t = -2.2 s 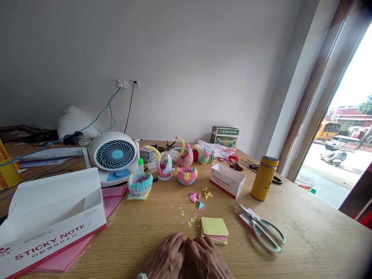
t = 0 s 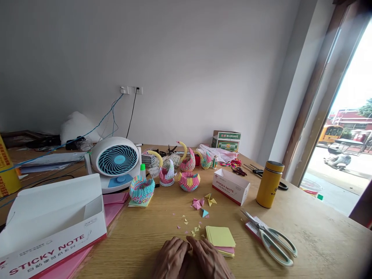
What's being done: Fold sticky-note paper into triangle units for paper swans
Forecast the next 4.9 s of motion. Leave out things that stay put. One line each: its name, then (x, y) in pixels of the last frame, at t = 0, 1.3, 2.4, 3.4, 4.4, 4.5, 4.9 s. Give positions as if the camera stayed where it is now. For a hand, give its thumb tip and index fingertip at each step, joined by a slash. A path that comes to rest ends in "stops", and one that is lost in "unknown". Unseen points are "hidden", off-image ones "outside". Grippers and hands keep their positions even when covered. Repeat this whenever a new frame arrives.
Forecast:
yellow sticky-note sheet: (220, 236) (218, 236) (214, 232) (204, 225) (207, 227) stops
left hand: (185, 254)/(190, 255) (194, 238)/(202, 230) (208, 236)/(206, 221) (199, 220)/(195, 230) (202, 225)/(203, 225) (201, 225)/(204, 226) (197, 225)/(202, 229)
right hand: (198, 249)/(186, 239) (217, 243)/(215, 232) (217, 220)/(219, 228) (213, 227)/(215, 239) (216, 224)/(215, 230) stops

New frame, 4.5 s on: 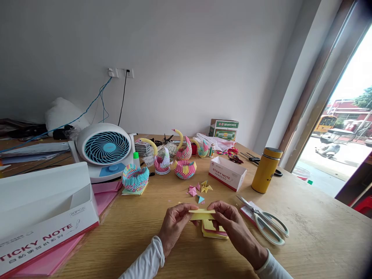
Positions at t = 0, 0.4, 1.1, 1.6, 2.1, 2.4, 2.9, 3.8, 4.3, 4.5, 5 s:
left hand: (196, 212)/(199, 212) (191, 211)/(197, 215) (199, 211)/(199, 210) (198, 209)/(188, 204) (197, 208)/(189, 207) (200, 210)/(198, 211) (202, 212)/(197, 212) (203, 213)/(198, 219) (206, 219)/(206, 225) (205, 218)/(207, 226) (206, 220)/(204, 224)
right hand: (212, 210)/(209, 215) (212, 211)/(210, 214) (204, 214)/(204, 214) (207, 210)/(207, 218) (208, 209)/(208, 215) (206, 212)/(207, 218) (207, 212)/(208, 219) (206, 213)/(208, 219) (207, 213)/(206, 207) (207, 214)/(205, 208) (204, 215)/(206, 222)

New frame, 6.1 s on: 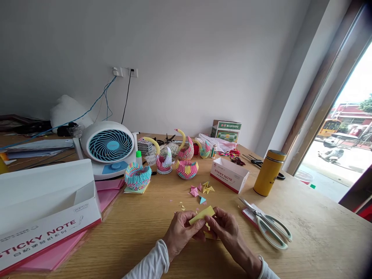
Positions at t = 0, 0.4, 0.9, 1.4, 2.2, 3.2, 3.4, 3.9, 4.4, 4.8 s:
yellow sticky-note sheet: (202, 215) (211, 206) (207, 212) (207, 213) (206, 215) (203, 216) (202, 216) (203, 217) (202, 221) (203, 224)
left hand: (210, 222)/(209, 229) (205, 217)/(200, 225) (208, 219)/(206, 230) (209, 220)/(205, 231) (205, 217)/(203, 223) (205, 218)/(203, 221) (204, 218)/(202, 222) (204, 216)/(201, 214) (204, 216)/(203, 215) (203, 217)/(202, 218)
right hand: (206, 217)/(209, 226) (216, 205)/(219, 216) (209, 215)/(213, 223) (215, 208)/(217, 218) (207, 217)/(209, 225) (206, 218)/(205, 222) stops

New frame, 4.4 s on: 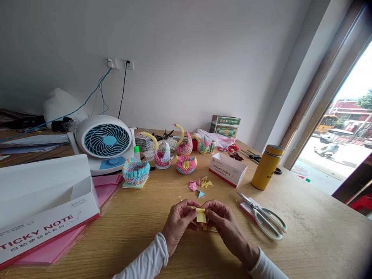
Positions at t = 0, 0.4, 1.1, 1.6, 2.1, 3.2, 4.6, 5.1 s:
left hand: (202, 209)/(201, 208) (201, 210)/(201, 212) (195, 212)/(199, 209) (205, 211)/(204, 210) (203, 209)/(203, 209) (200, 208)/(205, 207) (203, 208)/(202, 218) (205, 212)/(203, 222)
right hand: (204, 210)/(203, 213) (203, 211)/(202, 214) (203, 210)/(203, 213) (203, 213)/(204, 218) (199, 214)/(199, 216) (203, 209)/(203, 214) (204, 209)/(205, 217) (205, 209)/(208, 220)

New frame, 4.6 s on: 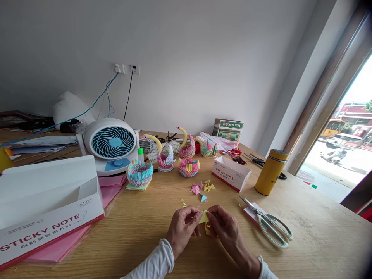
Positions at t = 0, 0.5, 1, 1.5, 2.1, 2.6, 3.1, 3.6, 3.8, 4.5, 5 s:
yellow sticky-note sheet: (204, 217) (206, 219) (206, 221) (205, 221) (205, 221) (206, 220) (206, 221) (208, 224) stops
right hand: (207, 213)/(208, 221) (208, 213)/(211, 225) (208, 214)/(212, 226) (207, 214)/(209, 225) (208, 213)/(205, 222) (209, 210)/(205, 220) (209, 210)/(204, 220) (208, 211)/(203, 215) stops

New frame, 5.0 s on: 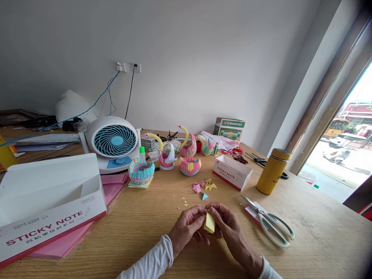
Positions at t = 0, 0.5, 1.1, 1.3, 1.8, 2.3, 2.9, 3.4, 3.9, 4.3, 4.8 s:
yellow sticky-note sheet: (209, 222) (209, 223) (207, 221) (203, 215) (200, 211) (201, 208) (205, 215) (201, 209) (200, 206) (201, 207) (204, 205)
left hand: (209, 215)/(213, 218) (209, 217)/(213, 217) (210, 214)/(209, 221) (208, 212)/(205, 218) (203, 207)/(201, 216) (202, 206)/(201, 213) (208, 215)/(204, 225) (203, 208)/(201, 210) (205, 208)/(205, 217) (207, 210)/(206, 218) (207, 211)/(204, 214)
right hand: (209, 209)/(205, 212) (210, 208)/(205, 212) (210, 208)/(207, 221) (207, 213)/(204, 216) (209, 213)/(206, 208) (208, 219)/(205, 219) (211, 209)/(210, 204) (210, 219)/(204, 218) (209, 211)/(207, 217) stops

